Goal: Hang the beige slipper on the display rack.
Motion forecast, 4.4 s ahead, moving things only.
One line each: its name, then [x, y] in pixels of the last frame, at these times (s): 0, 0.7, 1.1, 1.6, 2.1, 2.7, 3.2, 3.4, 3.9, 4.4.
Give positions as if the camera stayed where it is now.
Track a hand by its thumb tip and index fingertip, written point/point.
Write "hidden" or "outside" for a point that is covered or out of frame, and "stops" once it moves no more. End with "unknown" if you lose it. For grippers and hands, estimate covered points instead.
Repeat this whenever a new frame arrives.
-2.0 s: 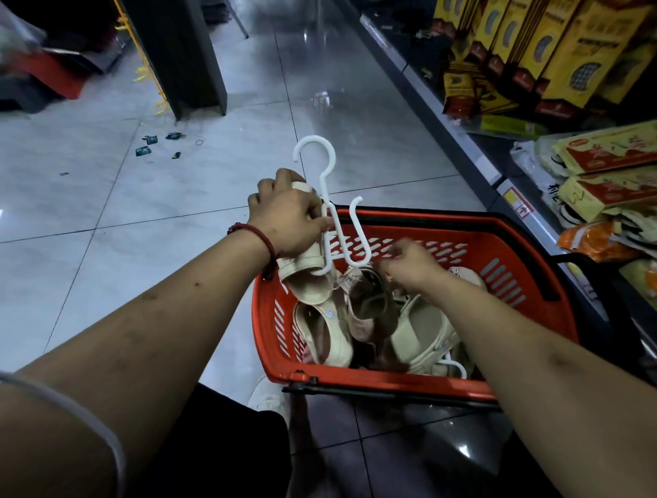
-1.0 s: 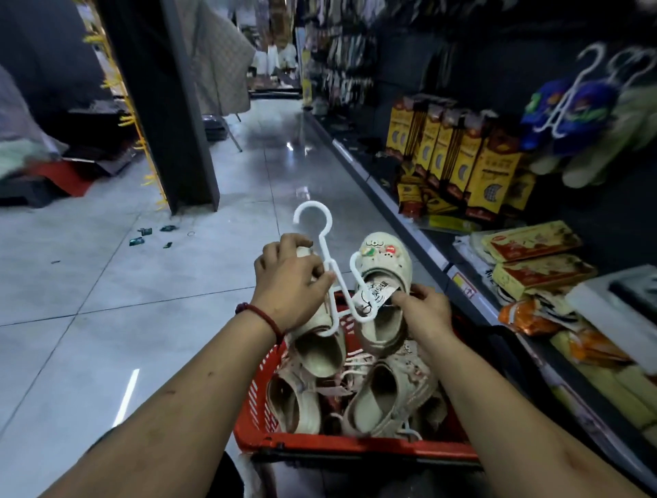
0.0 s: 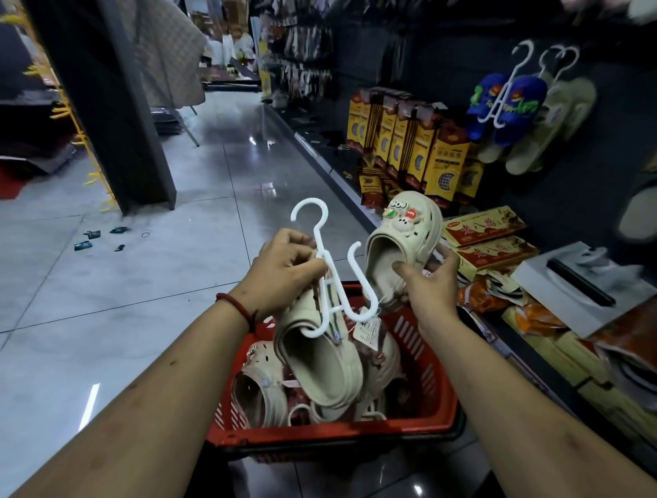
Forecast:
small beige clog with charms (left foot): [313, 344] [288, 327] [290, 328] [284, 319] [291, 312] [326, 328] [619, 304] outside hidden hidden
small beige clog with charms (right foot): [402, 246] [351, 269] [350, 272] [341, 281] [351, 275] [446, 303] outside outside hidden hidden
white plastic shoe hanger: [327, 270] [315, 267] [313, 272] [300, 253] [311, 254] [390, 250] outside outside hidden hidden
left hand: [327, 264]/[322, 278] [314, 265]/[301, 280] [313, 270]/[301, 286] [299, 254]/[290, 269] [311, 258]/[301, 271] [389, 251]/[374, 272] outside outside unknown
right hand: [396, 263]/[432, 243] [366, 289]/[381, 252] [367, 296]/[377, 252] [363, 311]/[365, 265] [356, 300]/[373, 263] [467, 296]/[478, 260] outside outside unknown

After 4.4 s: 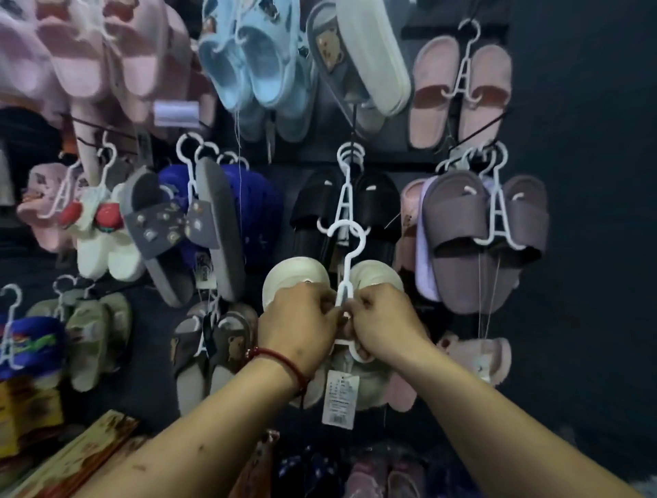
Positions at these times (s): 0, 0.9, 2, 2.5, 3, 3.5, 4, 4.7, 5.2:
small beige clog with charms (left foot): [295, 287] [246, 373] [280, 323] [285, 338] [285, 338] [285, 338] hidden hidden hidden
small beige clog with charms (right foot): [376, 293] [311, 376] [321, 334] [324, 337] [319, 354] [319, 354] hidden hidden hidden
white plastic shoe hanger: [346, 292] [285, 372] [306, 323] [308, 325] [308, 325] [308, 325] hidden hidden hidden
left hand: [345, 305]/[339, 305] [272, 387]/[280, 381] [299, 334]/[297, 329] [281, 371]/[278, 356] [219, 447]/[212, 401] outside unknown
right hand: [346, 302]/[349, 322] [286, 381]/[288, 388] [305, 330]/[306, 337] [312, 353]/[308, 337] [262, 428]/[274, 388] outside unknown

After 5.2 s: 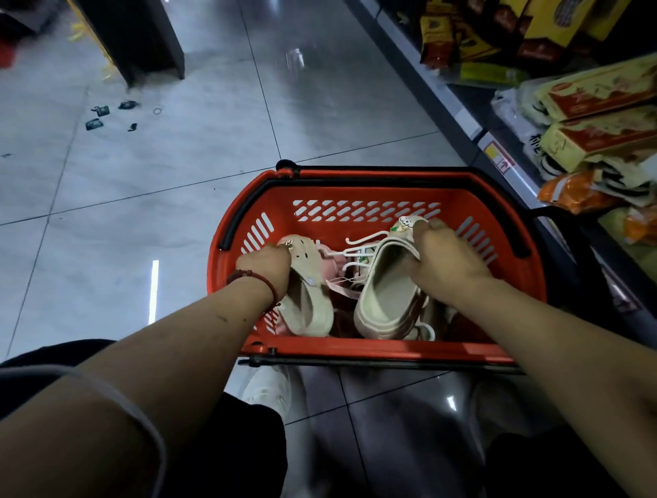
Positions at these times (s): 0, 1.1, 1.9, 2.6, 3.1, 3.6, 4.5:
larger beige clog with charms (left foot): [305, 287] [322, 284] [321, 280] [295, 277] [273, 273] [274, 272] [304, 283]
larger beige clog with charms (right foot): [393, 279] [378, 279] [380, 278] [339, 274] [311, 268] [318, 271] [352, 267]
white plastic shoe hanger: [357, 255] [357, 255] [357, 255] [357, 255] [365, 251] [362, 255] [419, 236]
left hand: [275, 272]/[277, 255] [316, 251]/[317, 249] [361, 285]/[354, 291] [319, 268]/[309, 277] [284, 269]/[284, 280] [290, 268]/[286, 279] [329, 261]/[317, 267]
right hand: [411, 256]/[418, 240] [398, 277]/[413, 248] [388, 263]/[402, 245] [415, 250]/[409, 248] [378, 272]/[371, 250] [384, 272]/[381, 250] [449, 223]/[450, 245]

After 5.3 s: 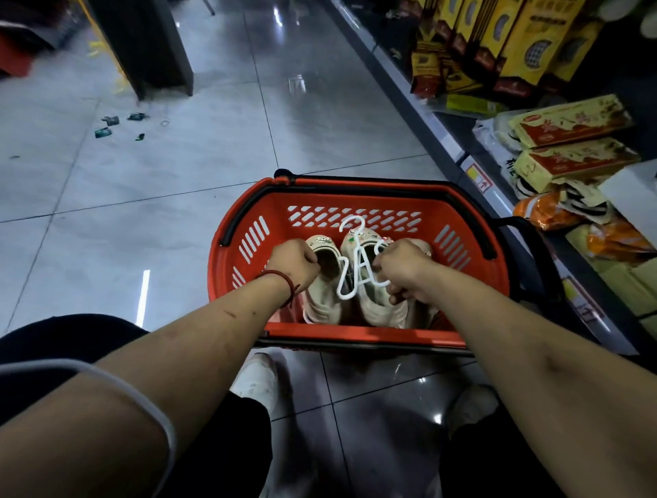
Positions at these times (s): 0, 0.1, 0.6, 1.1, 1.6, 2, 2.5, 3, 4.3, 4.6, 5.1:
larger beige clog with charms (left foot): [321, 279] [320, 279] [325, 278] [315, 279] [316, 284] [316, 285] [311, 277] [308, 283] [320, 255] [327, 212] [321, 207]
larger beige clog with charms (right foot): [378, 282] [378, 282] [378, 282] [372, 279] [367, 278] [369, 278] [363, 267] [377, 232] [378, 258] [419, 182] [407, 146]
white plastic shoe hanger: [359, 259] [354, 257] [344, 255] [339, 253] [335, 256] [336, 257] [331, 254] [347, 226] [360, 233] [382, 177] [371, 168]
left hand: [309, 266]/[311, 260] [308, 265]/[298, 247] [311, 271]/[306, 251] [298, 272]/[299, 249] [297, 272]/[311, 241] [304, 266]/[317, 242] [306, 268]/[297, 242] [301, 270]/[299, 280] [304, 250]/[297, 235] [301, 241]/[296, 224] [333, 248]/[280, 193]
right hand: [386, 268]/[377, 271] [379, 266]/[370, 273] [368, 266]/[359, 275] [366, 257]/[355, 258] [338, 254]/[343, 262] [339, 252]/[344, 264] [341, 245]/[340, 256] [359, 225]/[355, 241] [366, 237]/[351, 240] [398, 180]/[386, 192] [390, 174]/[379, 185]

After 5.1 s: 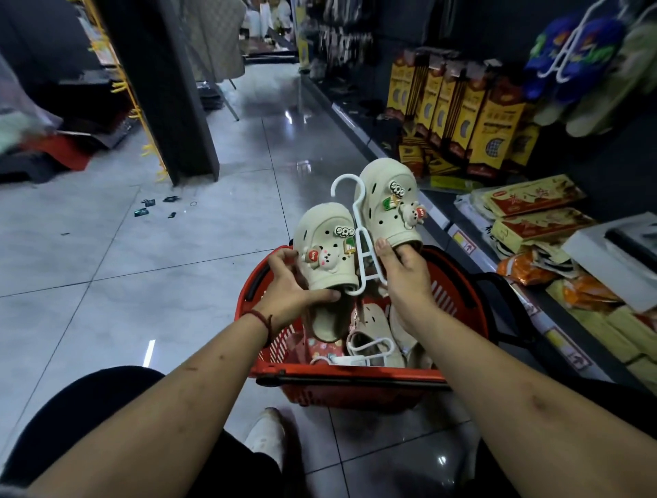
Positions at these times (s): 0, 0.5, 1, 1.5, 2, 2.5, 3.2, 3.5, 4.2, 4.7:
larger beige clog with charms (left foot): [327, 265] [314, 265] [313, 286] [307, 292] [305, 286] [292, 292] [291, 317] [294, 312] [285, 299] [291, 306]
larger beige clog with charms (right foot): [389, 221] [374, 239] [360, 238] [351, 243] [351, 301] [348, 297] [348, 273] [347, 270] [344, 288] [344, 281]
white plastic shoe hanger: [362, 236] [349, 243] [340, 257] [332, 266] [332, 256] [320, 269] [320, 300] [321, 288] [315, 282] [322, 284]
left hand: [337, 295]/[297, 256] [316, 308]/[291, 244] [329, 243]/[319, 228] [319, 216]/[323, 220] [313, 209]/[321, 214] [305, 227]/[309, 231] [317, 259]/[319, 266] [310, 244]/[315, 253] [310, 233]/[314, 240] [331, 250]/[334, 255]
right hand: [377, 240]/[370, 248] [373, 290]/[364, 258] [373, 304]/[359, 266] [367, 307]/[350, 272] [363, 289]/[354, 273] [364, 313]/[382, 286] [368, 284]/[372, 283] [372, 288]/[376, 277] [372, 320]/[371, 300] [337, 296]/[335, 294]

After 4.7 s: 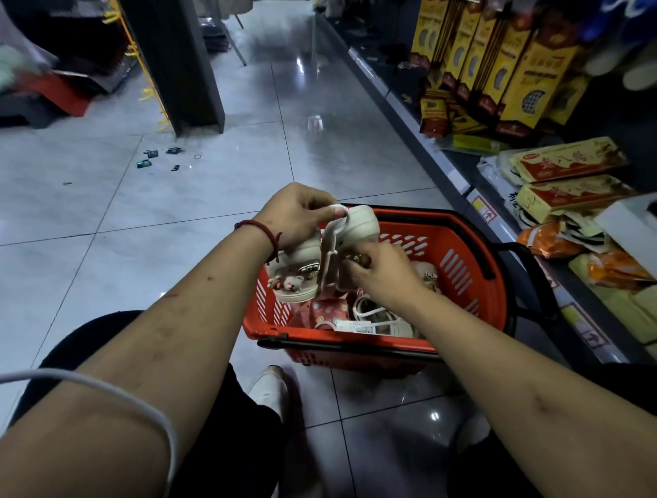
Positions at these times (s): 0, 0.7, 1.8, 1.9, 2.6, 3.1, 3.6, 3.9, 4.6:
larger beige clog with charms (left foot): [296, 269] [397, 267] outside outside outside outside outside outside outside
larger beige clog with charms (right foot): [355, 244] [479, 251] outside outside outside outside outside outside outside
white plastic shoe hanger: [331, 246] [461, 228] outside outside outside outside outside outside outside
left hand: [342, 209]/[345, 216] [461, 144]/[460, 159] outside outside outside outside outside outside outside
right hand: [346, 261]/[343, 258] [462, 227]/[474, 254] outside outside unknown

